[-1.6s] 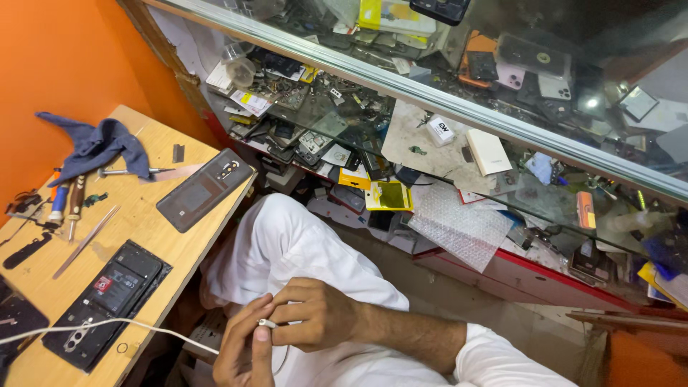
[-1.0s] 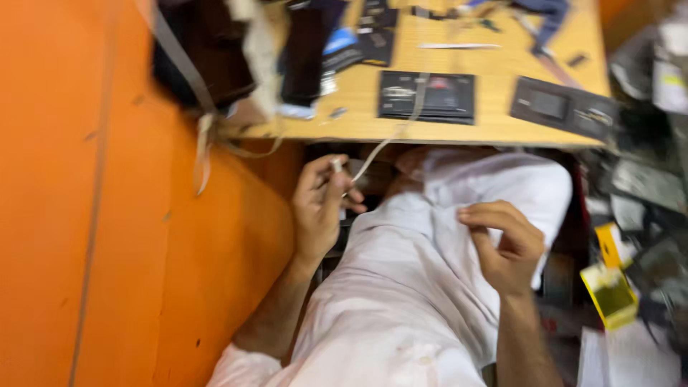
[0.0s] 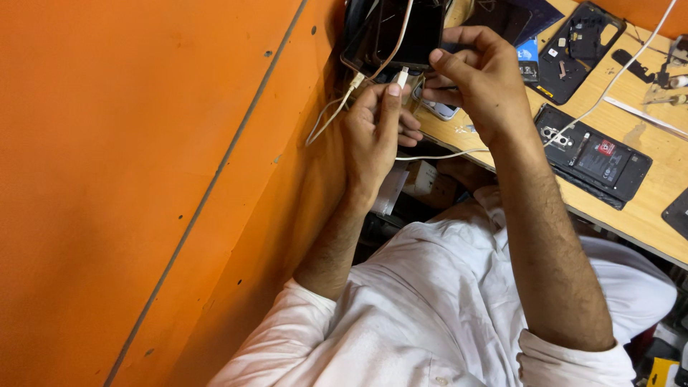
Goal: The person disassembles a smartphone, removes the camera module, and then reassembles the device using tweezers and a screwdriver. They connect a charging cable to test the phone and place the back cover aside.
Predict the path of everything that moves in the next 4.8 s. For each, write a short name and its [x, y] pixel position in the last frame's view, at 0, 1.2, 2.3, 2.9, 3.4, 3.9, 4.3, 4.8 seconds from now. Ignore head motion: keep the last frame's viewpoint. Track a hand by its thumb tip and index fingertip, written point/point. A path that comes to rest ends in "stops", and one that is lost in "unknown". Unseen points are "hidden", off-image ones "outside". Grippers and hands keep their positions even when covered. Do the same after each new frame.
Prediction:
white charging cable: [446, 156] [437, 170] [425, 168] stops
dark gray phone back cover: [678, 213] [678, 213] [678, 213] [678, 213] [672, 252] [646, 215] [638, 190] [637, 205]
opened black smartphone with exposed battery: [591, 156] [591, 156] [591, 156] [591, 156] [576, 182] [585, 204] [588, 203] [587, 211]
left hand: [394, 91]/[409, 92] [388, 87]/[407, 95] [376, 138]/[367, 123] [529, 227]/[549, 207] [580, 223]/[607, 173] [576, 241]/[603, 198] [582, 247]/[610, 202] [575, 261]/[594, 224]
right hand: [438, 53]/[443, 38] [430, 63]/[440, 23] [445, 69]/[457, 43] outside [680, 264]/outside [662, 237]/[661, 233] [661, 219]/[659, 213] [681, 228]/[682, 222]

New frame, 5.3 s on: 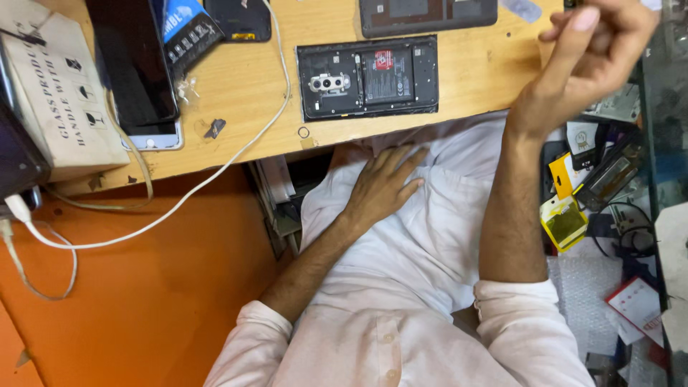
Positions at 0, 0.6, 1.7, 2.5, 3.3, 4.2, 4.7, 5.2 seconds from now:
silver precision screwdriver: outside outside outside outside outside outside outside [372, 15]
left hand: [420, 183]/[422, 150] [432, 191]/[436, 171] outside outside [398, 8]/outside outside [345, 51]/[338, 35] [347, 52]/[336, 38]
right hand: [583, 14]/[593, 9] [505, 186]/[531, 184] [522, 195]/[533, 194] outside outside outside [385, 35]/outside [358, 42]/outside

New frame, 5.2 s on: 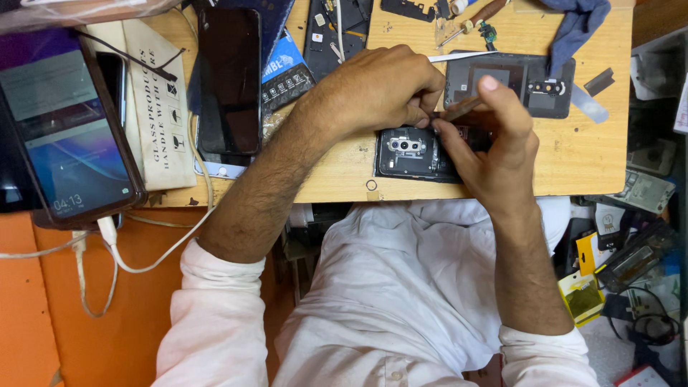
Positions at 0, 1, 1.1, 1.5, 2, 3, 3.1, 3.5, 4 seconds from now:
silver precision screwdriver: [462, 106] [463, 85] [467, 90] [481, 101] [502, 175] [625, 131] [621, 123] [603, 129] [585, 137]
left hand: [424, 124]/[417, 111] [422, 124]/[414, 110] [423, 123]/[413, 109] [422, 119]/[402, 97] [437, 132]/[412, 121] [490, 91]/[467, 82] [502, 113]/[474, 103] [511, 141]/[504, 122] [509, 146]/[495, 125]
right hand: [440, 120]/[494, 80] [452, 102]/[478, 60] [444, 102]/[476, 61] [459, 112]/[502, 77] [458, 195]/[471, 167] [599, 137]/outside [591, 134]/outside [555, 143]/outside [546, 145]/[675, 147]

